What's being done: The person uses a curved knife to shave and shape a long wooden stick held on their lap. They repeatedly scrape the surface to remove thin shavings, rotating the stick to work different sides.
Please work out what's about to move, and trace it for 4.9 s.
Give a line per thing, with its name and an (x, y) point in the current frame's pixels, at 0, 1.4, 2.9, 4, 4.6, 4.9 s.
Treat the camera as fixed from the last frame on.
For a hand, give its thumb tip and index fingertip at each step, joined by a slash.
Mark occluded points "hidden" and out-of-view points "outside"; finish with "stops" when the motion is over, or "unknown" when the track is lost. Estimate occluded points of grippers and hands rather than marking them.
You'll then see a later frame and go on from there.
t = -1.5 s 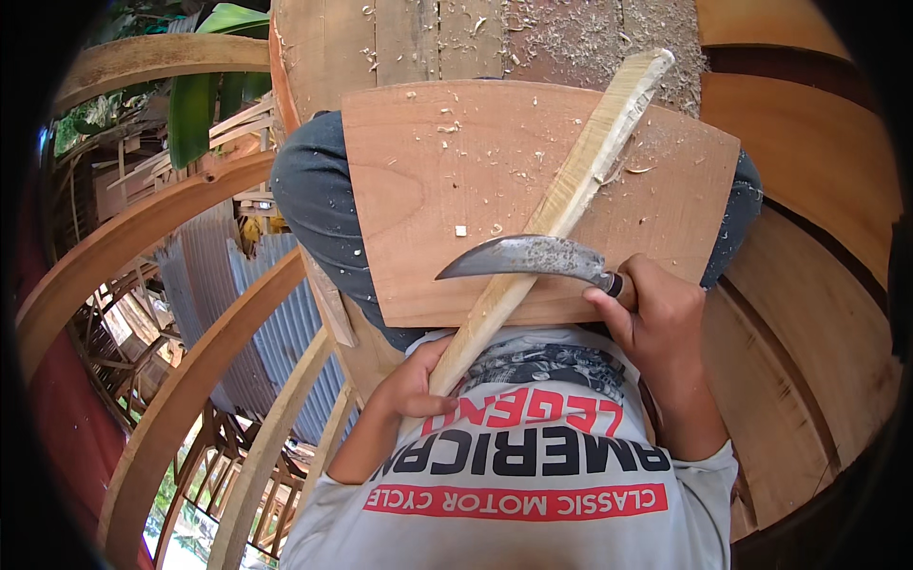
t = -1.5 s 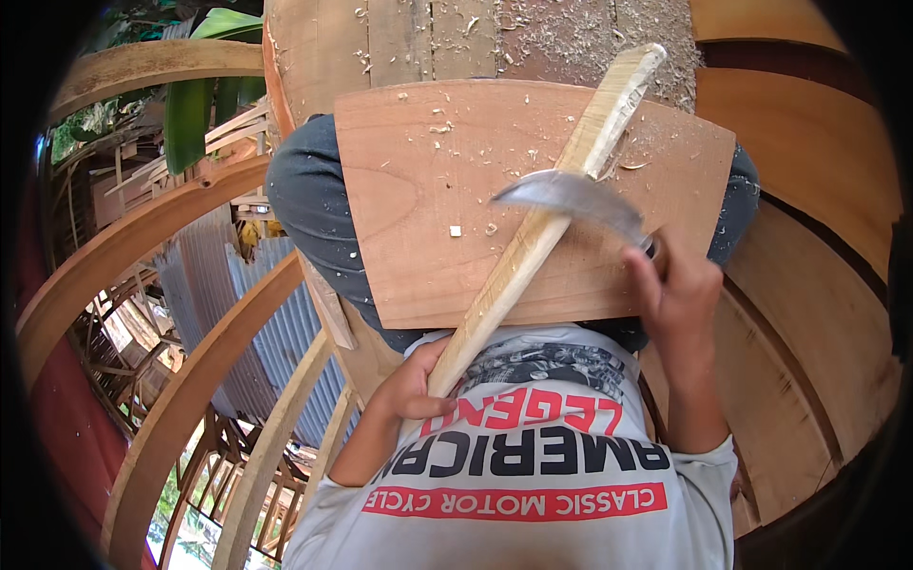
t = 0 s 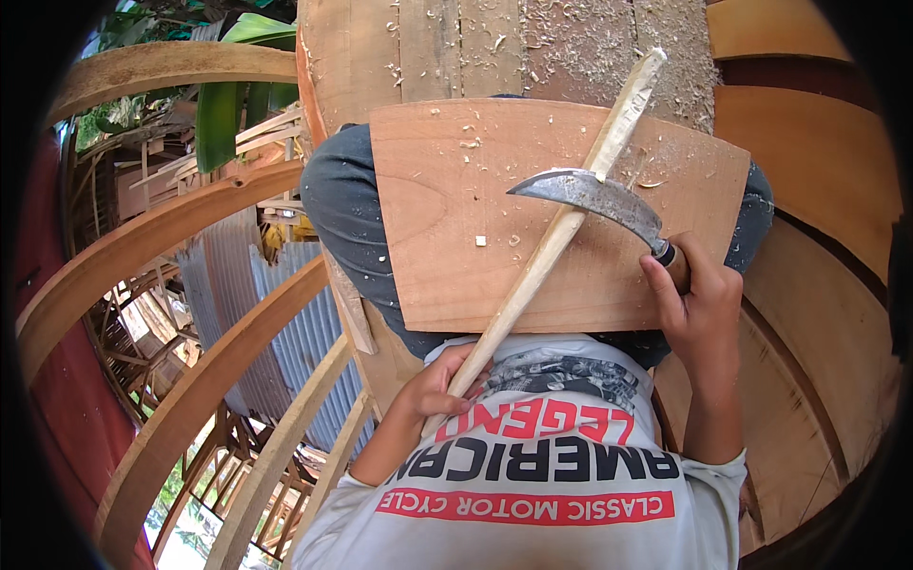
curved knife: (621, 205) (610, 211) (592, 232) (574, 261) (583, 236) (627, 196)
right hand: (639, 265)/(663, 260) (634, 291)/(633, 271) (635, 298)/(621, 296) (615, 334)/(613, 310) (639, 290)/(628, 280) (643, 291)/(632, 289)

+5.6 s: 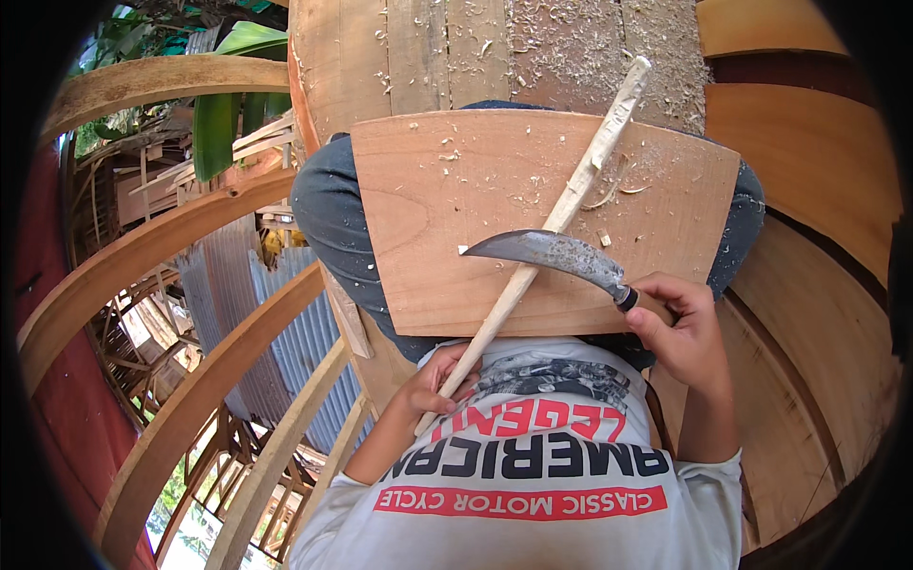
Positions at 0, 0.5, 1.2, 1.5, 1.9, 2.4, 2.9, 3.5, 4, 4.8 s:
curved knife: (579, 261) (582, 237) (616, 198) (699, 158) (619, 197) (623, 199) (634, 194) (629, 193) (624, 190) (634, 176)
right hand: (621, 324)/(619, 310) (625, 308)/(619, 305) (645, 271)/(637, 274) (676, 264)/(675, 254) (629, 296)/(624, 292) (638, 282)/(637, 282) (640, 293)/(638, 289) (636, 287)/(636, 286) (660, 263)/(661, 271) (637, 274)/(644, 285)

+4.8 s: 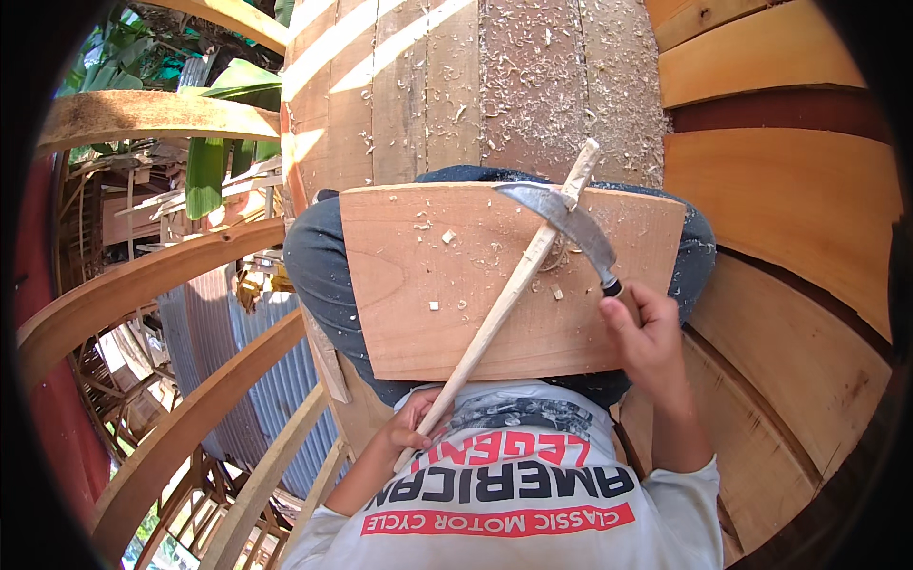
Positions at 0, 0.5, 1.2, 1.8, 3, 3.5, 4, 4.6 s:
long wooden stick: (511, 294) (515, 298) (374, 218) (327, 224) hidden outside hidden (656, 35)
curved knife: (585, 232) (548, 287) (701, 219) (700, 214) hidden hidden (779, 463) (639, 258)
left hand: (426, 444)/(453, 403) (427, 442)/(456, 403) (385, 420)/(359, 361) (384, 394)/(362, 321) unknown
right hand: (589, 318)/(597, 328) (589, 328)/(595, 332) (679, 276)/(676, 266) (675, 261)/(673, 252) unknown

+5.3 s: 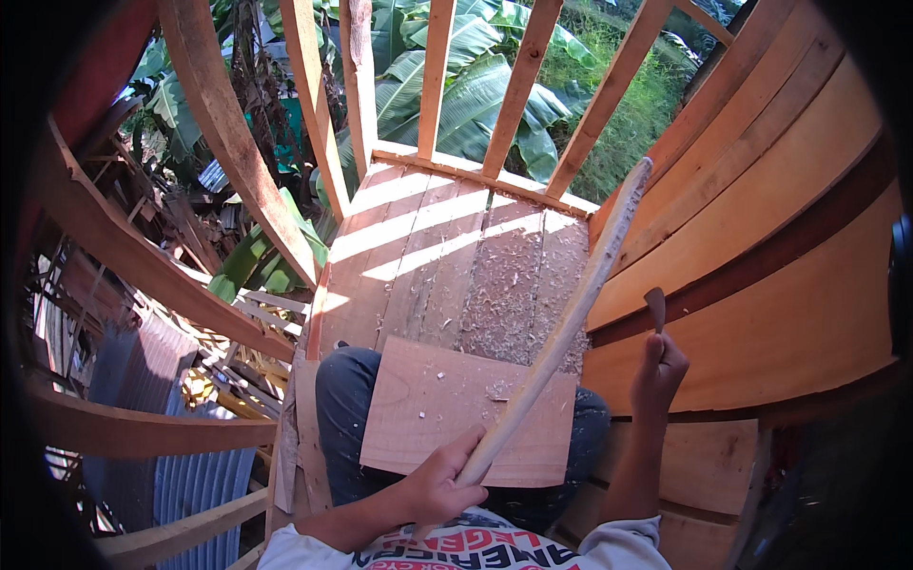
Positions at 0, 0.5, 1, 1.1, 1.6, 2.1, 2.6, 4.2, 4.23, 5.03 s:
long wooden stick: (555, 349) (556, 368) (533, 347) (538, 358) (530, 365) (504, 370) (515, 388) (513, 371) (507, 375) (505, 380)
curved knife: (658, 313) (598, 340) (529, 397) (557, 369) (535, 392) (533, 386) (573, 367) (517, 385) (492, 415) (495, 408)
left hand: (485, 488)/(495, 454) (486, 491)/(504, 461) (474, 473)/(496, 442) (478, 480)/(495, 453) (474, 480)/(488, 455) (456, 477)/(471, 457) (460, 480)/(481, 457) (448, 482)/(459, 455) (444, 482)/(456, 454) (435, 485)/(452, 456)
right hand: (646, 336)/(646, 364) (590, 359)/(614, 371) (530, 403)/(568, 403) (563, 367)/(591, 379) (526, 407)/(566, 406) (542, 388)/(565, 406) (558, 380)/(579, 401) (525, 394)/(545, 401) stops

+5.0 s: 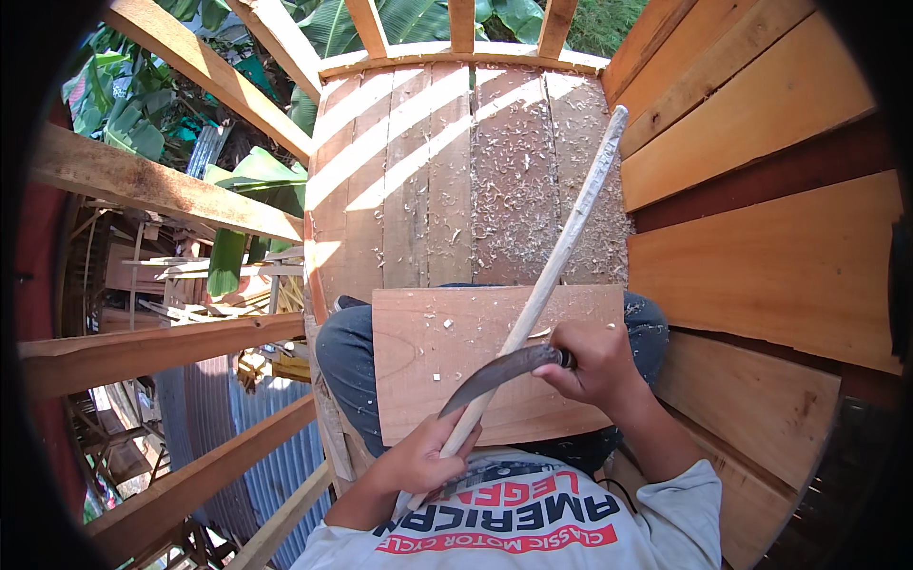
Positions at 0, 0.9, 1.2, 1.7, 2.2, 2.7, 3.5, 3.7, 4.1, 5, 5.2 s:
long wooden stick: (529, 313) (533, 316) (535, 317) (530, 307) (543, 319) (513, 308) (513, 306) (505, 300) (505, 318) (513, 323) (514, 323)
curved knife: (519, 362) (570, 287) (538, 337) (538, 316) (636, 242) (590, 284) (572, 319) (598, 267) (599, 263) (606, 248) (599, 246)
left hand: (464, 464)/(479, 425) (464, 466)/(474, 428) (463, 469)/(479, 426) (458, 466)/(474, 427) (458, 476)/(475, 439) (443, 458)/(449, 424) (432, 462)/(434, 426) (425, 455)/(426, 413) (421, 464)/(424, 410) (425, 464)/(433, 412) (425, 465)/(433, 412)
right hand: (546, 339)/(579, 335) (558, 337)/(585, 338) (564, 327)/(584, 331) (559, 361)/(578, 337) (605, 311)/(619, 286) (590, 343)/(608, 324) (595, 355)/(612, 336) (589, 344)/(608, 329) (613, 303)/(631, 296) (593, 316)/(608, 305) (575, 330)/(596, 320)

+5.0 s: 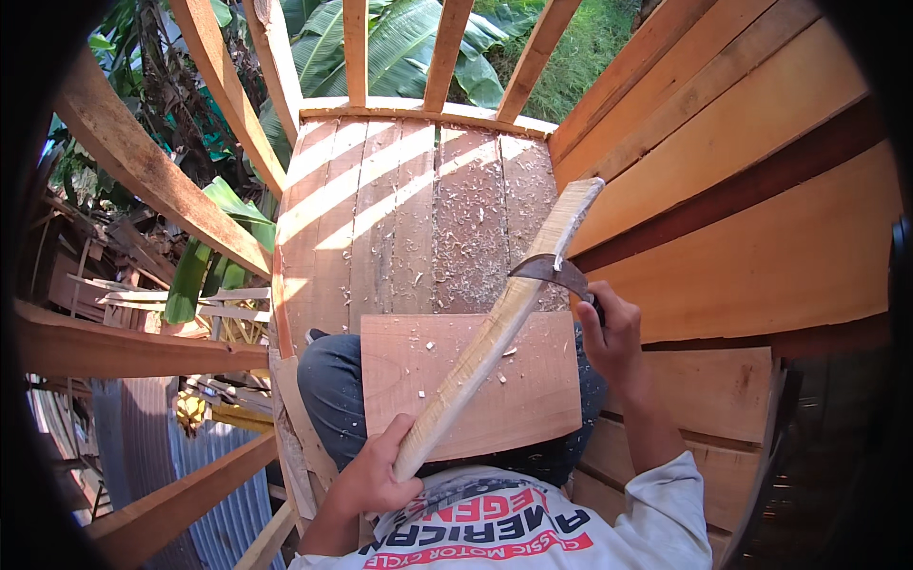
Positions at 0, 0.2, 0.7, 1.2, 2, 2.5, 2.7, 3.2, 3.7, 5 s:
long wooden stick: (489, 342) (491, 342) (496, 340) (490, 352) (502, 344) (516, 345) (515, 346) (526, 346) (517, 355) (495, 363)
curved knife: (565, 275) (561, 273) (566, 271) (564, 284) (595, 288) (621, 288) (566, 327) (620, 300) (600, 315) (584, 309)
left hand: (418, 476)/(421, 425) (418, 477)/(422, 425) (424, 479)/(429, 429) (409, 486)/(423, 438) (423, 488)/(435, 441) (431, 496)/(444, 451) (433, 490)/(443, 444) (431, 495)/(444, 449) (424, 496)/(433, 449) (414, 496)/(423, 453)
right hand: (558, 327)/(569, 319) (546, 338)/(561, 330) (555, 323)/(569, 315) (569, 343)/(567, 342) (592, 362)/(588, 374) (591, 340)/(602, 350) (585, 358)/(594, 364) (602, 324)/(612, 339) (586, 373)/(600, 382) (559, 372)/(576, 377)

